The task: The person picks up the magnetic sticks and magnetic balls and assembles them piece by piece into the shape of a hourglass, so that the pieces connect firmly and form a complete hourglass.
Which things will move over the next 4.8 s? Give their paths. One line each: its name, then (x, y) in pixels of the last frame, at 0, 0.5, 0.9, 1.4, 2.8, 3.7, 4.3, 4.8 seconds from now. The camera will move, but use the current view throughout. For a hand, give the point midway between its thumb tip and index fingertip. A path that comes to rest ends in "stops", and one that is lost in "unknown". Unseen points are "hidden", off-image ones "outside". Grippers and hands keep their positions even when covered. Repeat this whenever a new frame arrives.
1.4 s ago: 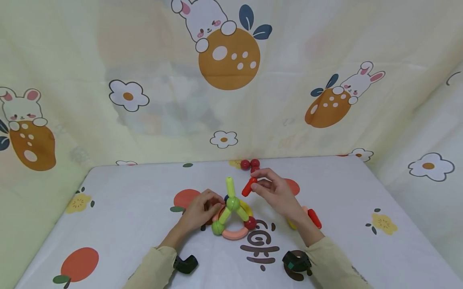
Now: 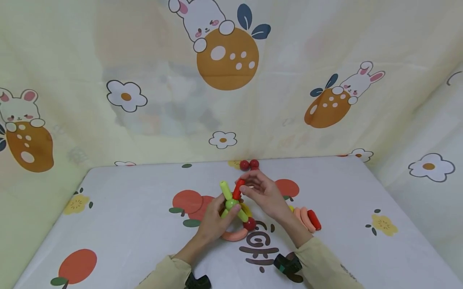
right hand: (248, 182) (246, 179) (261, 168) (267, 169) (262, 168) (261, 171) (260, 170) (257, 169)

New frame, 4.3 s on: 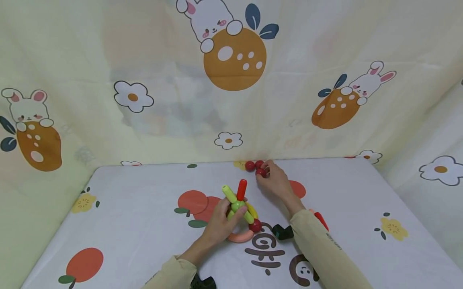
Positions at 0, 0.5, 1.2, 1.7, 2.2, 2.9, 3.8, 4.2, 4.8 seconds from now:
red magnetic ball: (261, 172) (256, 171) (249, 169) (245, 169) (241, 167) (233, 168) (221, 179) stops
right hand: (266, 171) (263, 170) (257, 167) (252, 166) (248, 165) (240, 166) (229, 178) stops

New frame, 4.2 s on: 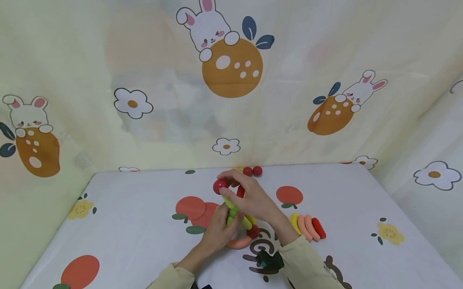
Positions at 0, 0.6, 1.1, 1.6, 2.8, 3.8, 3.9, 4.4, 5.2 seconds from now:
right hand: (228, 185) (227, 185) (235, 175) (241, 170) (258, 170) (261, 168) (261, 168) (265, 169) (267, 168)

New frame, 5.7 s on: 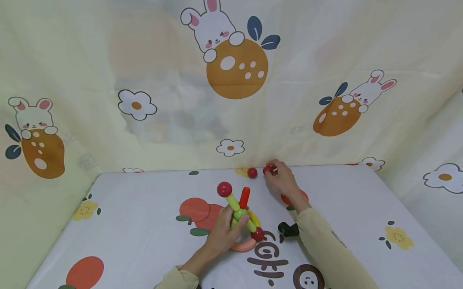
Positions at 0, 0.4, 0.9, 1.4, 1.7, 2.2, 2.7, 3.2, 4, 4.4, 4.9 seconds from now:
red magnetic ball: (268, 170) (266, 170) (264, 169) (258, 168) (255, 170) (250, 175) (248, 179) stops
right hand: (273, 167) (272, 167) (269, 167) (264, 165) (261, 167) (257, 172) (254, 175) (255, 178) (255, 179) (258, 179) (274, 190)

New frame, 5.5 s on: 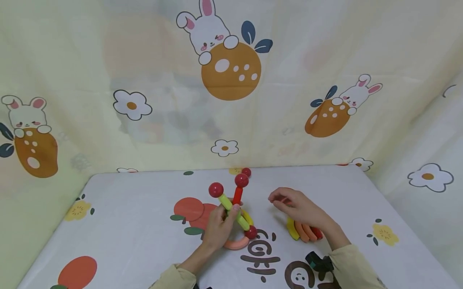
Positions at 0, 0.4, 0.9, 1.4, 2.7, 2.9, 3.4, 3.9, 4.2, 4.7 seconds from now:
yellow curved magnetic stick: (292, 229) (292, 229) (291, 228) (285, 226) (272, 184) (267, 177) (258, 167) (247, 164) (240, 164) (228, 169)
right hand: (277, 201) (285, 207) (292, 217) (290, 221) (280, 183) (275, 178) (266, 167) (256, 164) (250, 164) (238, 169)

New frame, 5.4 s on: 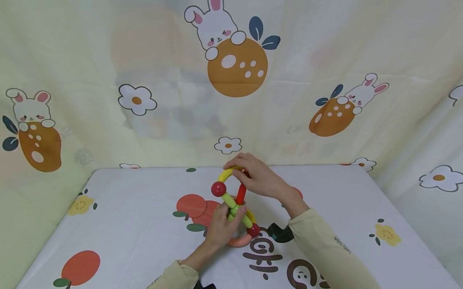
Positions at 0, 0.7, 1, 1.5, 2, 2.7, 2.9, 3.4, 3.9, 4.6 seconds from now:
red magnetic ball: (218, 189) (215, 193) (215, 193) (215, 192) (215, 193) stops
red magnetic ball: hidden hidden hidden (246, 176) (245, 177) (235, 172) stops
yellow curved magnetic stick: (227, 173) (224, 178) (224, 178) (226, 177) (226, 177) (218, 176) stops
right hand: (237, 172) (234, 177) (235, 177) (239, 174) (257, 169) (304, 192) (309, 201) (318, 218) (317, 221) (320, 219)

